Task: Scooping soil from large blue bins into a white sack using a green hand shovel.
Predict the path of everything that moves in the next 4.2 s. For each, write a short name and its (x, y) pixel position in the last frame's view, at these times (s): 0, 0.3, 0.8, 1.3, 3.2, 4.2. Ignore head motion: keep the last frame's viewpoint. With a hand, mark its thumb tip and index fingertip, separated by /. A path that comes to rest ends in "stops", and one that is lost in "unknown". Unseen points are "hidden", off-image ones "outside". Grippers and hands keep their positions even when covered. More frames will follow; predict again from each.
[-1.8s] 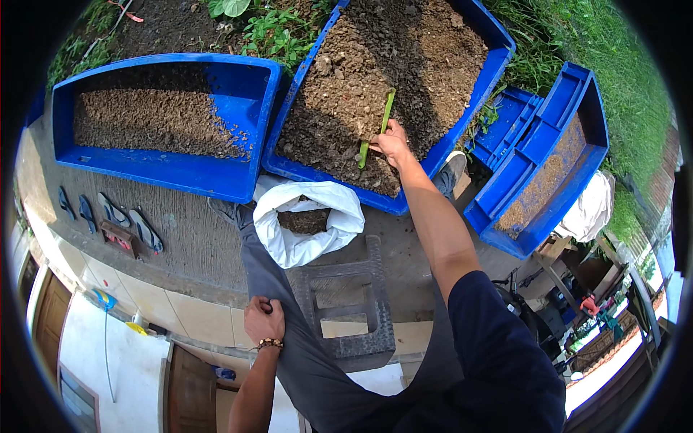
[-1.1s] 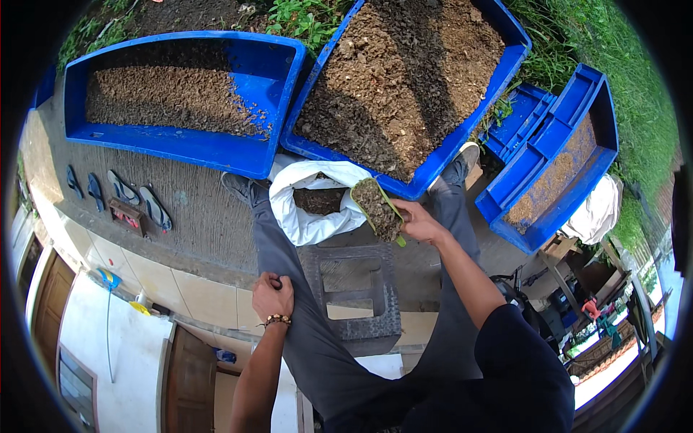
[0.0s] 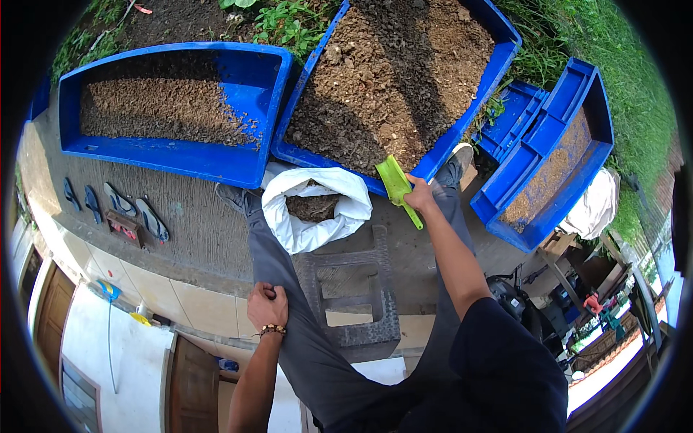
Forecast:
green plastic hand shovel: (397, 187) (391, 170) (387, 162) (367, 123) (345, 77) (399, 65)
right hand: (407, 195)/(407, 173) (398, 176)/(399, 153) (388, 162)/(385, 141) (378, 132)/(371, 108) (368, 78)/(346, 65) (413, 84)/(410, 57)

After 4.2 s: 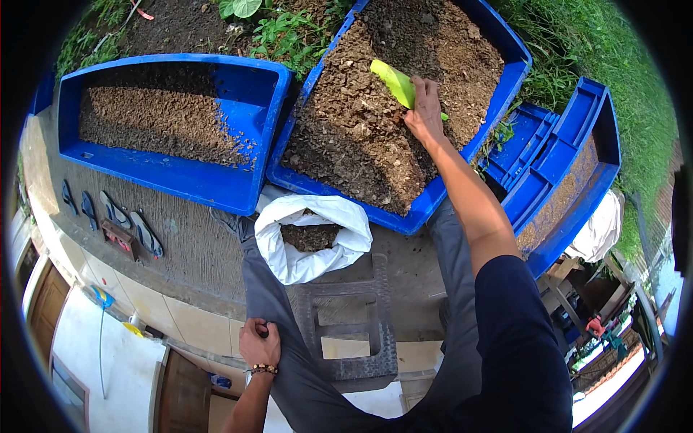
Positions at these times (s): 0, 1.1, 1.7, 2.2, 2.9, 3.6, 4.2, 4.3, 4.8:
green plastic hand shovel: (401, 87) (338, 253) (390, 246) (352, 230) (415, 225) (413, 201) (372, 140) (371, 146) (393, 226)
white woven sack: (312, 237) (312, 237) (312, 237) (306, 244) (320, 243) (321, 242) (331, 237) (325, 240) (322, 239)
left hand: (268, 326)/(263, 326) (263, 323)/(258, 323) (303, 286)/(274, 275) (294, 282)/(291, 277) (310, 278)/(283, 268) (274, 250)/(258, 221) (302, 249)/(280, 229) (298, 251)/(276, 231) (293, 247)/(276, 229)
right hand: (415, 107)/(413, 78) (360, 264)/(347, 241) (398, 272)/(389, 252) (370, 242)/(364, 236) (413, 244)/(410, 230) (423, 220)/(431, 200) (369, 153)/(372, 133) (374, 162)/(374, 139) (427, 246)/(418, 214)

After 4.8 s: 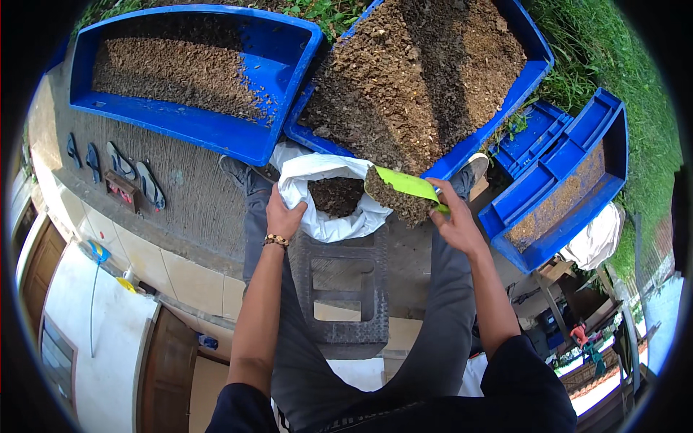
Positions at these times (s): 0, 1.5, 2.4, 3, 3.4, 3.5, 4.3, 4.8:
green plastic hand shovel: (405, 192) (410, 118) (440, 164) (369, 228) (433, 190) (419, 178) (442, 99) (448, 124)
left hand: (303, 201)/(288, 182) (289, 217)/(277, 192) (304, 221)/(288, 195) (309, 222)/(291, 198) (287, 258)/(266, 227) (271, 279)/(249, 251) (264, 289)/(245, 275) (271, 281)/(253, 272)
right hand: (435, 215)/(431, 183) (412, 121)/(417, 117) (446, 182)/(448, 161) (376, 246)/(386, 243) (429, 212)/(427, 214) (415, 192)/(410, 195) (439, 96)/(435, 95) (446, 144)/(448, 133)

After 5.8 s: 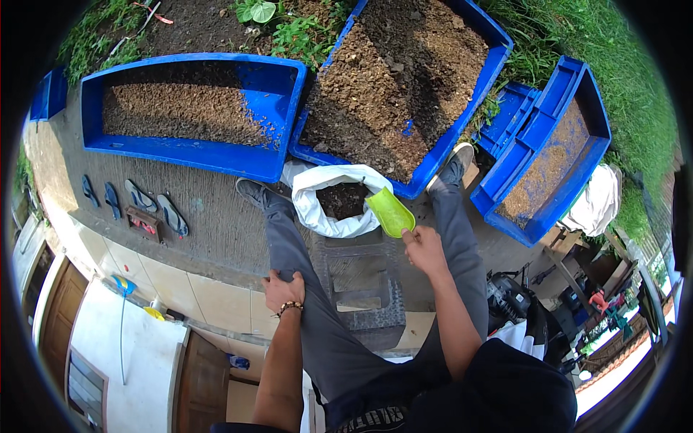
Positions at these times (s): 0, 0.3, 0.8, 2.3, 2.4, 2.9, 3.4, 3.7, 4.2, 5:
green plastic hand shovel: (392, 214) (399, 162) (425, 89) (385, 230) (397, 216) (411, 167) (440, 113) (435, 118) (412, 160) (381, 218)
left hand: (296, 277)/(277, 274) (291, 275)/(274, 271) (279, 277)/(265, 273) (286, 273)/(268, 270) (287, 272)/(269, 270) (288, 272)/(271, 269) (300, 272)/(282, 268) (296, 275)/(276, 272) stops
right hand: (403, 236)/(408, 243) (400, 174)/(395, 179) (423, 83)/(416, 86) (399, 246)/(403, 244) (412, 238)/(410, 246) (410, 177)/(401, 186) (438, 116)/(430, 119) (431, 123)/(426, 122) (425, 172)/(426, 171) (395, 244)/(401, 245)

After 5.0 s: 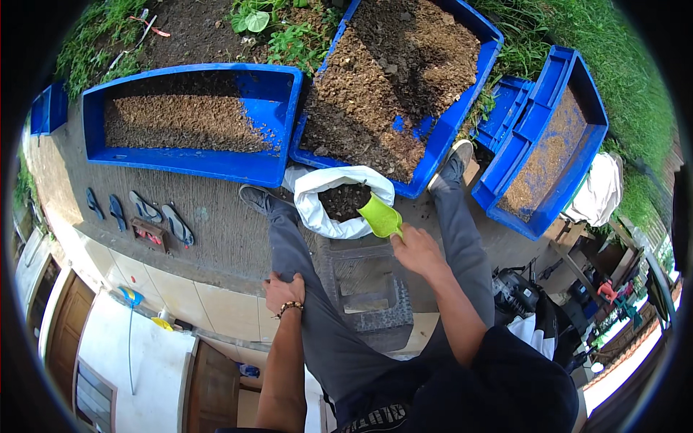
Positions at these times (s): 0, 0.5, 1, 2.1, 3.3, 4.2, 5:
green plastic hand shovel: (382, 218) (404, 141) (428, 87) (361, 214) (408, 85) (412, 186) (379, 228)
left hand: (296, 278)/(277, 277) (292, 281)/(275, 278) (298, 278)/(281, 276) (296, 278)/(278, 277) (290, 278)/(274, 275) (294, 279)/(275, 277) (325, 218)/(302, 212)
right hand: (397, 242)/(404, 244) (402, 153)/(396, 168) (419, 94)/(419, 98) (375, 239)/(380, 225) (408, 89)/(401, 99) (432, 200)/(436, 206) (385, 237)/(394, 235)

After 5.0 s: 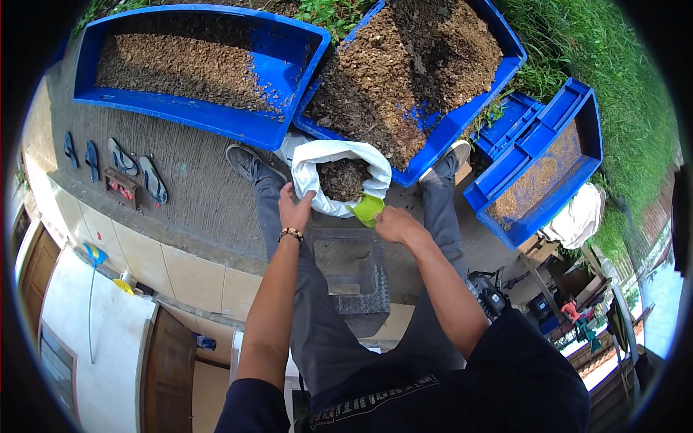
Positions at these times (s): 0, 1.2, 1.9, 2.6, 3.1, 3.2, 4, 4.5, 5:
green plastic hand shovel: (369, 211) (381, 191) (402, 184) (424, 201) (406, 171) (426, 171) (424, 188) (429, 149) (444, 144)
white woven sack: (339, 178) (314, 193) (336, 192) (341, 204) (335, 197) (343, 192) (338, 198) (332, 211) (357, 203)
left hand: (313, 193)/(288, 183) (273, 212)/(267, 207) (307, 222)/(290, 200) (296, 240)/(280, 241) (301, 241)/(272, 222) (308, 217)/(285, 190) (354, 237)/(351, 223) (343, 266)/(341, 245) (300, 261)/(280, 247)
right hand: (376, 221)/(383, 221) (360, 205)/(362, 199) (386, 198)/(380, 197) (407, 223)/(407, 221) (399, 194)/(396, 193) (402, 194)/(398, 192) (411, 206)/(406, 203) (432, 168)/(444, 157) (456, 149)/(459, 145)

